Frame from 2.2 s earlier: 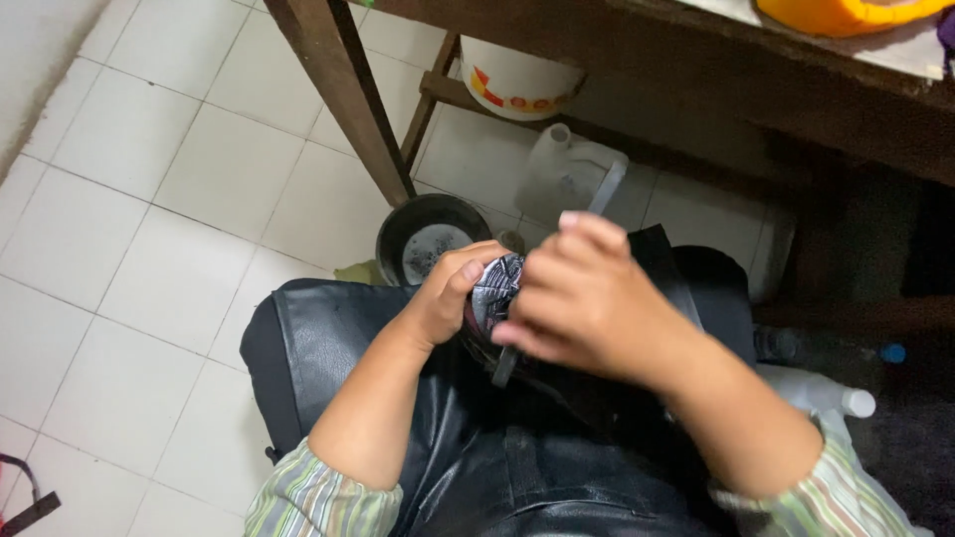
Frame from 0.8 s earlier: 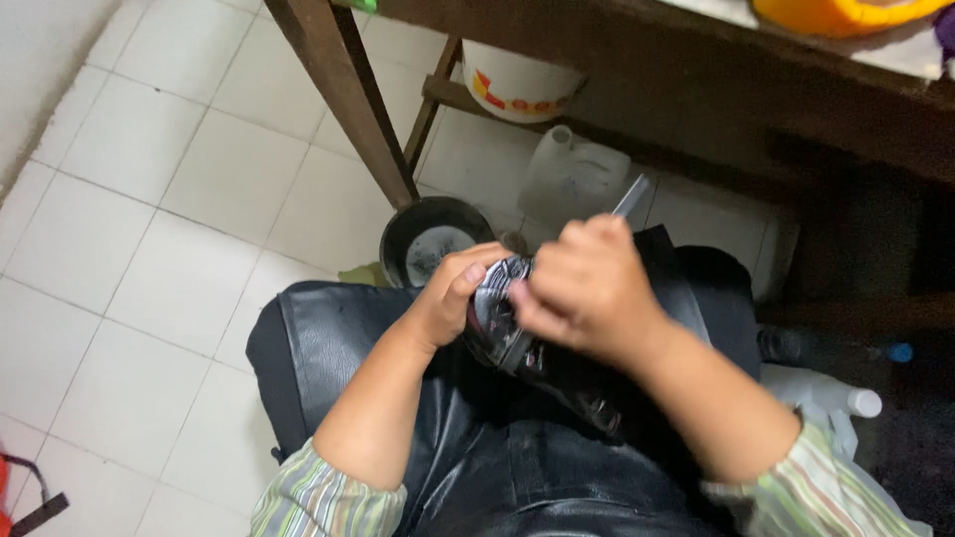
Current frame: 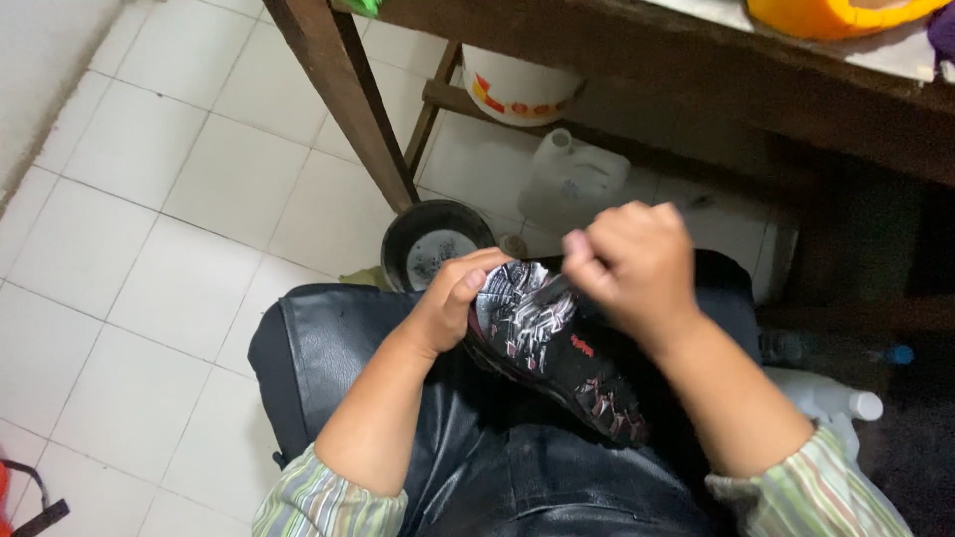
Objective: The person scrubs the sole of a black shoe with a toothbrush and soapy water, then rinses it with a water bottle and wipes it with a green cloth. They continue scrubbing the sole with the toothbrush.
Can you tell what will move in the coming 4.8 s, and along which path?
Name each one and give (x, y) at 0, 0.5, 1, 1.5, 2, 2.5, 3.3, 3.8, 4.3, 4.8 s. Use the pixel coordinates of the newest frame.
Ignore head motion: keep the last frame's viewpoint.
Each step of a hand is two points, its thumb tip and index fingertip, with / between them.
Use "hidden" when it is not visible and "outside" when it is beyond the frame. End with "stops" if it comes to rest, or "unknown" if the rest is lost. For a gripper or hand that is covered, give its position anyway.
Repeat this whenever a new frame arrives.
black hiking shoe: (555, 355) (563, 359) (557, 355) (562, 360) (560, 365) (555, 367) (564, 363) (560, 360) (563, 363) (564, 374)
black toothbrush: (619, 254) (657, 225) (604, 243) (614, 217) (623, 215) (589, 239) (627, 244) (640, 261) (639, 265) (662, 286)
left hand: (482, 269)/(528, 275) (481, 281)/(529, 281) (482, 274)/(527, 277) (484, 287)/(533, 284) (489, 298)/(534, 292) (486, 305)/(529, 294) (474, 331)/(528, 289) (482, 310)/(524, 284) (486, 308)/(524, 288) (481, 320)/(522, 298)
right hand: (573, 235)/(603, 269) (612, 210)/(640, 242) (555, 234)/(593, 259) (577, 209)/(616, 240) (559, 208)/(601, 237) (524, 240)/(576, 264) (582, 223)/(621, 258) (605, 245)/(640, 284) (596, 245)/(633, 283) (609, 267)/(644, 306)

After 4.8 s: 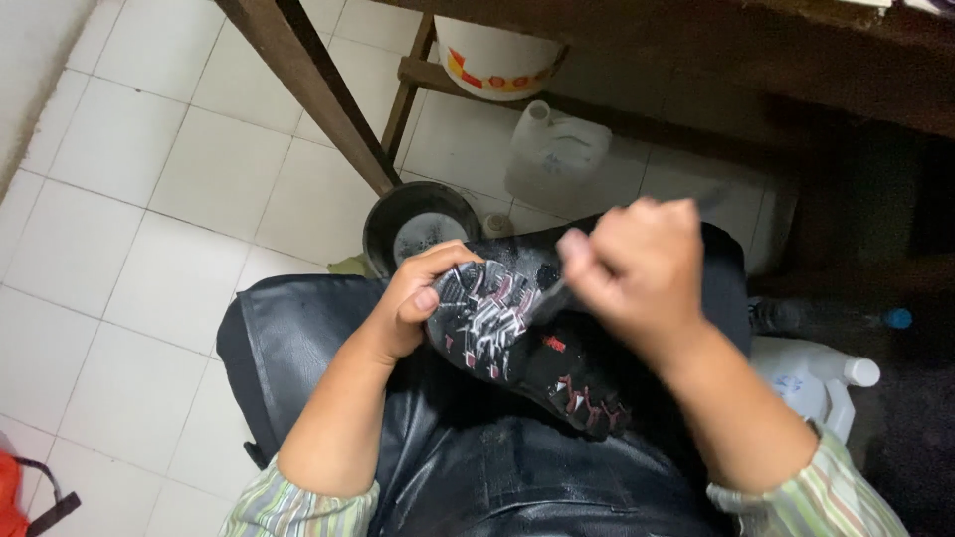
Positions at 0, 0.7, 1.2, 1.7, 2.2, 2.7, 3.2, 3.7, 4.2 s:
black hiking shoe: (528, 352) (521, 371) (548, 375) (526, 373) (531, 357) (519, 363) (532, 355) (521, 358) (534, 353)
black toothbrush: (624, 257) (595, 276) (650, 203) (590, 295) (613, 252) (571, 306) (587, 243) (586, 288) (604, 261)
left hand: (436, 300)/(487, 276) (437, 336)/(484, 296) (455, 350)/(499, 301) (440, 331)/(487, 293) (438, 310)/(482, 285) (448, 302)/(489, 279) (451, 295)/(487, 280) (452, 291)/(483, 285) (453, 294)/(481, 288)
right hand: (567, 239)/(607, 278) (522, 284)/(569, 311) (578, 213)/(614, 237) (521, 303)/(570, 324) (553, 241)/(591, 277) (502, 343)/(548, 359) (521, 254)/(566, 279) (520, 306)/(568, 332) (543, 261)/(585, 295)

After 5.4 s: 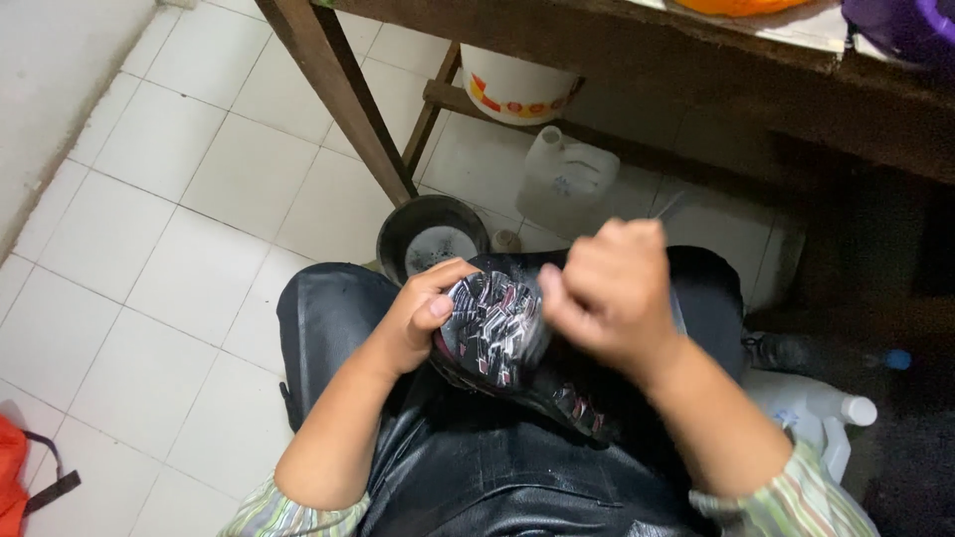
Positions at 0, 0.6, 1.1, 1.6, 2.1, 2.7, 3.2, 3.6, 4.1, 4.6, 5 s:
black toothbrush: (600, 280) (605, 230) (559, 292) (580, 232) (588, 271) (602, 221) (562, 263) (562, 231) (561, 254) (584, 216) (562, 226)
left hand: (452, 303)/(492, 287) (458, 303)/(495, 287) (461, 294)/(495, 285) (463, 286)/(491, 287) (464, 303)/(500, 285) (456, 317)/(495, 292) (447, 333)/(495, 296) (449, 334)/(502, 299) (448, 340)/(497, 297) (441, 344)/(498, 302) (447, 332)/(496, 297)
right hand: (543, 273)/(588, 311) (544, 219)/(582, 260) (488, 314)/(534, 336) (522, 226)/(558, 254) (531, 259)/(573, 298) (566, 204)/(599, 239) (507, 254)/(551, 280) (518, 222)/(558, 245) (508, 255)/(555, 278) (526, 210)/(563, 235) (506, 224)/(553, 245)

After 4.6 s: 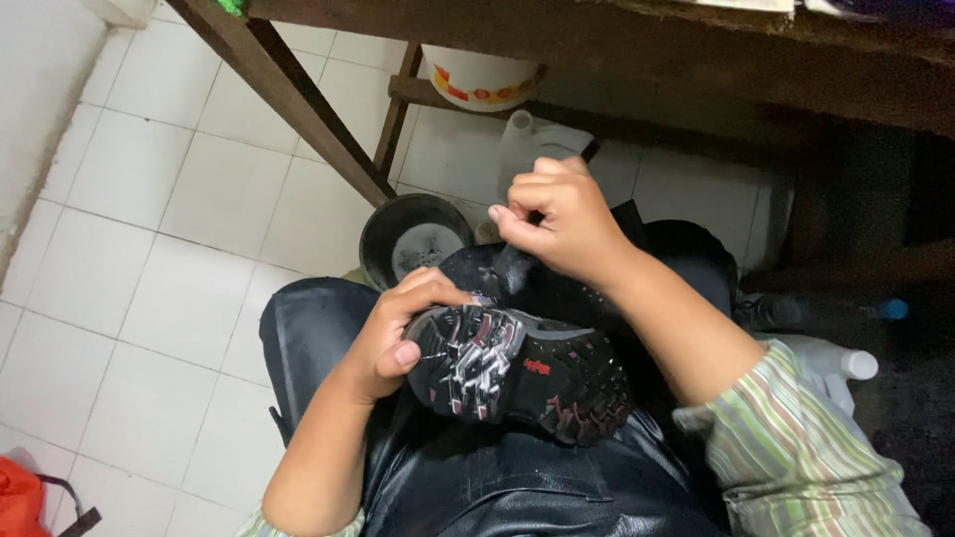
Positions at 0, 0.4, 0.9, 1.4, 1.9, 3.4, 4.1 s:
black hiking shoe: (519, 373) (514, 371) (510, 373) (500, 345) (508, 345) (523, 304) (802, 105)
black toothbrush: (552, 209) (527, 223) (515, 167) (550, 265) (567, 290) (727, 286) outside
left hand: (416, 361)/(475, 306) (420, 348)/(472, 301) (412, 347)/(474, 314) (409, 301)/(455, 296) (409, 304)/(459, 288) (404, 339)/(403, 247) outside
right hand: (492, 209)/(533, 230) (469, 229)/(521, 244) (460, 182)/(498, 203) (492, 266)/(541, 282) (522, 291)/(555, 311) (747, 299)/(729, 277) outside

